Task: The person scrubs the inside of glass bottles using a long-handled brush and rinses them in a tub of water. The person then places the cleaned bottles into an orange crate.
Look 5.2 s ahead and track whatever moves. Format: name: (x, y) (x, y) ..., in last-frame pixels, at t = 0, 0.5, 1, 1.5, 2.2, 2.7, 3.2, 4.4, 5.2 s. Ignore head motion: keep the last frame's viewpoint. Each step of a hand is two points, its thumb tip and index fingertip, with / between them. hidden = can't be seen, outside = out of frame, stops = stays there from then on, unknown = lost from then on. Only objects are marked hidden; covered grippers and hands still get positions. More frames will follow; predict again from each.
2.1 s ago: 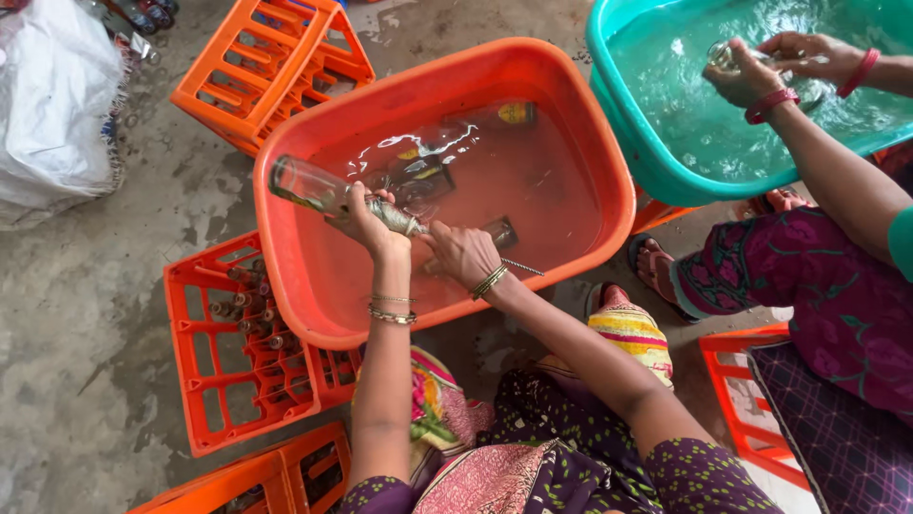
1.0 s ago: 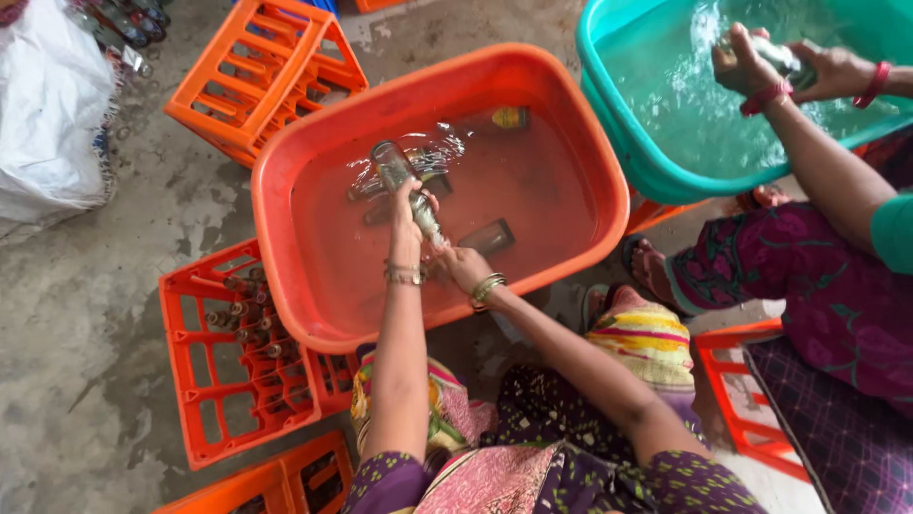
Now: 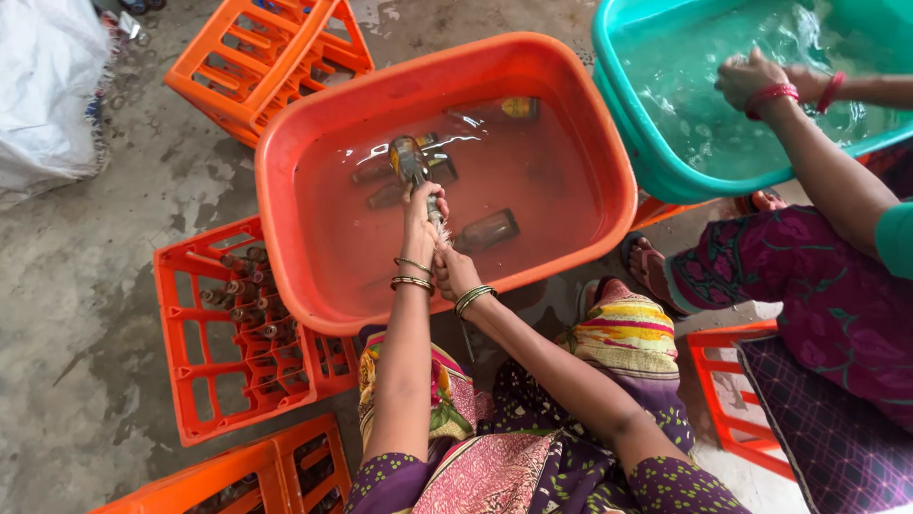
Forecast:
clear glass bottle: (417, 181) (385, 159) (378, 216) (378, 172) (361, 170) (385, 188) (468, 208) (700, 131) (720, 168)
long wire-handled bottle brush: (454, 278) (477, 229) (480, 253) (473, 256) (454, 341) (587, 218) (408, 272) hidden hidden
left hand: (435, 185)/(431, 187) (413, 162)/(407, 161) (391, 188)/(400, 200) (389, 173)/(403, 172) (355, 161)/(369, 164) (388, 169)/(400, 181) (474, 192)/(480, 207) (436, 248)/(416, 220) (434, 278)/(424, 263)
right hand: (442, 244)/(445, 266) (465, 232)/(466, 196) (448, 243)/(463, 240) (442, 245)/(447, 256) (436, 281)/(444, 297) (579, 180)/(577, 208) (698, 103)/(759, 56) (716, 114)/(705, 116) (707, 132)/(724, 118)

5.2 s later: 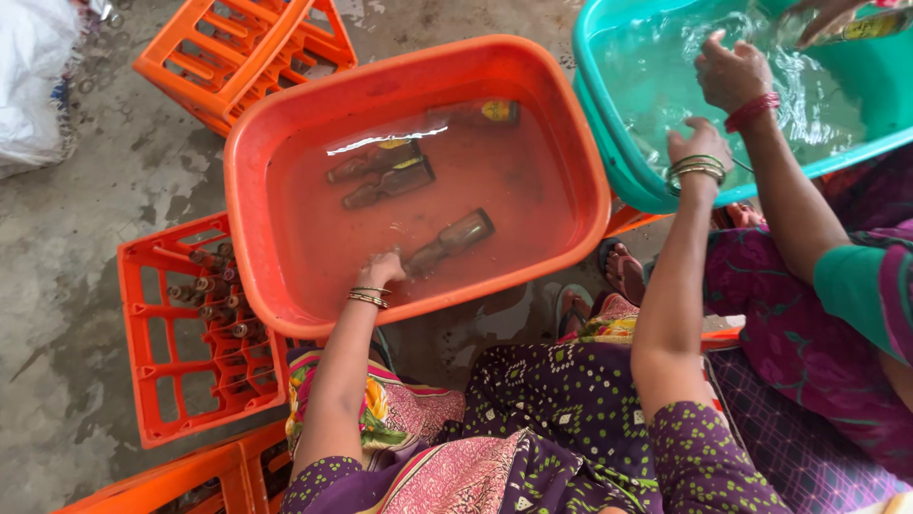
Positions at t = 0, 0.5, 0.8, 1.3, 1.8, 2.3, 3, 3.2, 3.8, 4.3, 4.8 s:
clear glass bottle: (682, 168) (664, 159) (653, 153) (633, 142) (633, 142) (633, 142) (633, 142) (633, 142) (633, 142) (633, 142) hidden
glass bottle with yellow label: (449, 241) (465, 233) (483, 229) (504, 231) (378, 204) (329, 218) (345, 210) (354, 207) (370, 201) (371, 201) (364, 180)
long wire-handled bottle brush: hidden (418, 235) (444, 218) (516, 179) (465, 214) (420, 260) (443, 244) (452, 229) (463, 221) (465, 217) (446, 232)
left hand: (406, 277)/(396, 262) (426, 234)/(433, 223) (455, 222)/(464, 215) (447, 234)/(436, 221) (384, 190)/(395, 182) (361, 207)/(353, 203) (385, 215)/(373, 188) (383, 211)/(374, 181) (394, 209)/(386, 196) (397, 213)/(383, 193) (396, 212)/(372, 175)
right hand: (670, 133)/(687, 119) (458, 235)/(454, 199) (470, 231)/(475, 211) (498, 183)/(503, 186) (454, 205)/(439, 199) (416, 253)/(422, 236) (437, 239)/(439, 242) (445, 225)/(450, 223) (451, 225)/(455, 222) (448, 221)/(454, 219) (440, 228)/(438, 236)

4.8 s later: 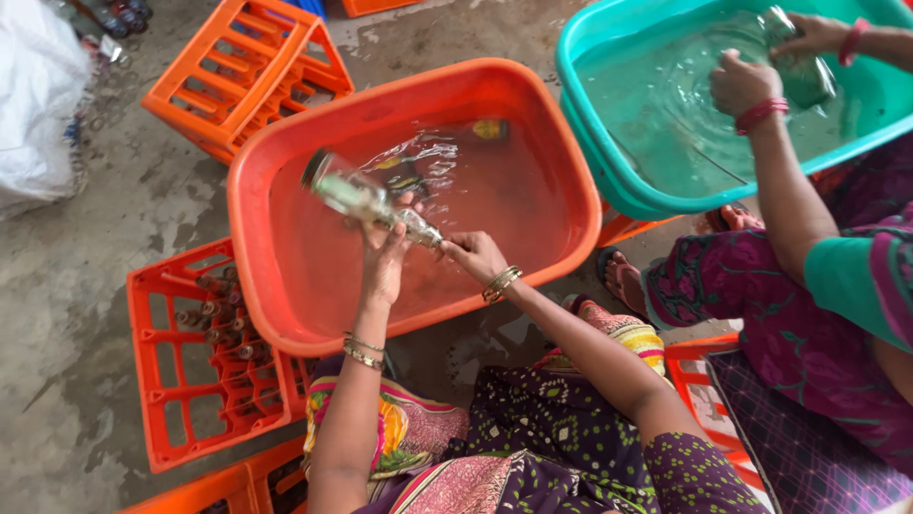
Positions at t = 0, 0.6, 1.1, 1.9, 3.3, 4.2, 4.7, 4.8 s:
glass bottle with yellow label: (369, 200) (345, 226) (357, 216) (352, 227) (327, 226) (321, 219) (331, 217) (346, 214)
long wire-handled bottle brush: (449, 248) (437, 252) (422, 276) (425, 271) (411, 273) (403, 271) (404, 281) (409, 281)
left hand: (400, 231)/(375, 196) (370, 226)/(364, 203) (383, 229)/(382, 222) (373, 222)/(373, 225) (344, 222)/(351, 225) (342, 212)/(345, 217) (339, 225)/(350, 196) (367, 218)/(373, 203)
right hand: (443, 245)/(441, 253) (430, 253)/(435, 252) (423, 268)/(420, 286) (423, 274)/(428, 278) (436, 289)/(437, 287) (416, 281)/(415, 283) (422, 286)/(426, 303) (412, 281)/(414, 300)

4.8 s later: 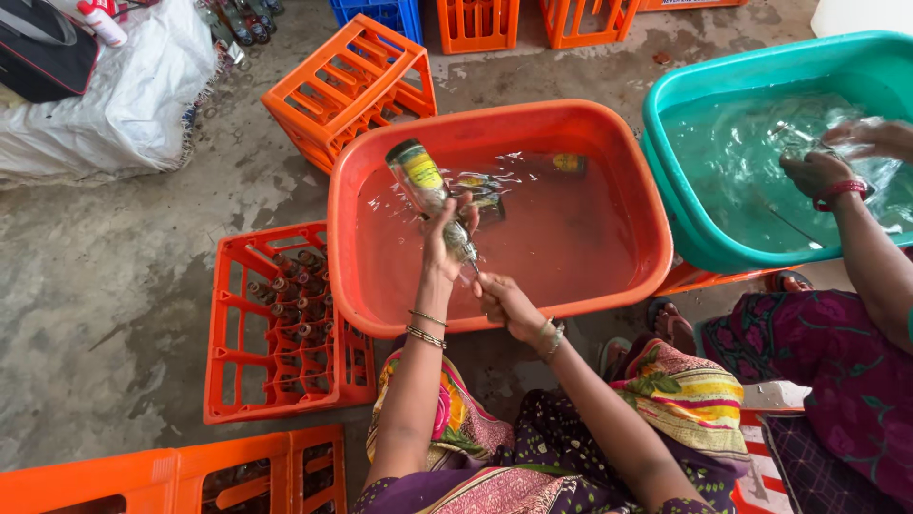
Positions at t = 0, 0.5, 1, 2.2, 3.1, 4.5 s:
glass bottle with yellow label: (431, 197) (410, 206) (408, 206) (430, 203) (412, 193) (415, 174)
long wire-handled bottle brush: (475, 270) (470, 255) (467, 282) (467, 280) (471, 278) (447, 295)
left hand: (451, 203)/(455, 192) (434, 203)/(433, 203) (423, 197)/(418, 190) (435, 190)/(439, 193) (425, 188)/(423, 188) (422, 191)/(438, 165)
right hand: (477, 270)/(477, 287) (485, 264)/(489, 267) (478, 286)/(481, 302) (476, 281)/(477, 296) (493, 293)/(495, 308) (447, 257)/(444, 277)

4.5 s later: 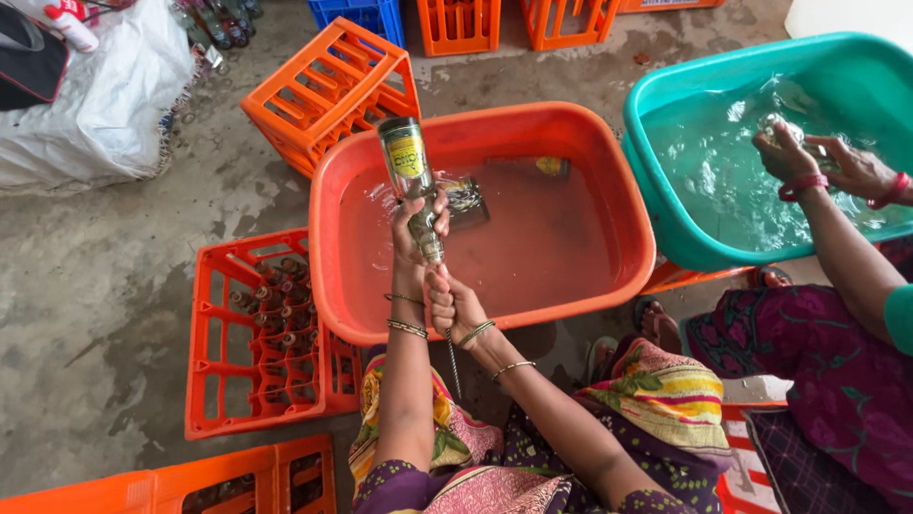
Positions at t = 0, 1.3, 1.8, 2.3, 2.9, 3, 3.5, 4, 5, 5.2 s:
glass bottle with yellow label: (414, 186) (425, 200) (420, 272) (388, 257) (382, 235) (374, 244) (403, 233) (412, 235) (434, 207) (419, 218)
long wire-handled bottle brush: (442, 307) (492, 268) (531, 305) (512, 281) (484, 279) (482, 290) (496, 306) (499, 293) (522, 281) (492, 307)
left hand: (420, 203)/(436, 178) (432, 201)/(440, 199) (382, 251)/(395, 251) (358, 235)/(364, 239) (350, 221)/(358, 221) (350, 216)/(359, 219) (373, 210)/(378, 213) (395, 212)/(401, 214) (423, 216)/(454, 212) (432, 212)/(442, 218)
right hand: (442, 269)/(440, 289) (480, 262)/(485, 273) (485, 289)/(496, 288) (489, 280)/(501, 277) (479, 280)/(487, 284) (478, 285)/(484, 288) (479, 301)/(486, 313) (494, 301)/(501, 306) (518, 283)/(525, 289) (488, 296)/(487, 316)

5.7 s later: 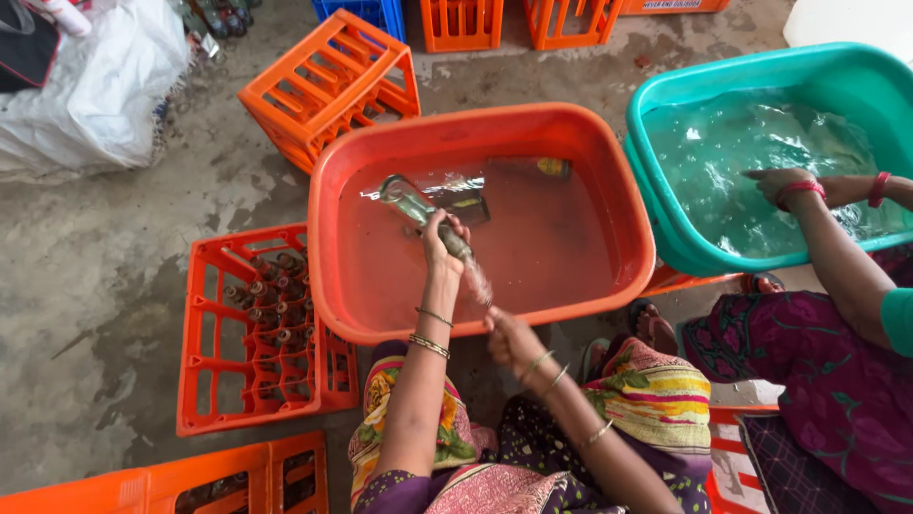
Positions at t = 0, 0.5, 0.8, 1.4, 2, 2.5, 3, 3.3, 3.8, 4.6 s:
glass bottle with yellow label: (425, 214) (409, 198) (395, 207) (493, 264) (499, 265) (494, 262) (495, 262) (494, 262) (488, 219) (492, 227)
long wire-handled bottle brush: (491, 311) (509, 314) (570, 232) hidden hidden hidden hidden hidden hidden hidden
left hand: (442, 206)/(444, 213) (417, 196)/(420, 200) (413, 201)/(414, 209) (476, 284)/(469, 261) (458, 277)/(463, 258) (451, 269)/(460, 252) (452, 269)/(460, 250) (459, 272)/(459, 252) (455, 225)/(441, 196) (450, 221)/(457, 231)
right hand: (498, 305)/(496, 326) (530, 336)/(536, 354) (570, 254)/(577, 214) (520, 280)/(511, 248) (533, 277)/(522, 252) (521, 278)/(527, 257) (526, 285)/(528, 258) (528, 284)/(525, 253) (520, 245)/(528, 211) (548, 201)/(545, 177)

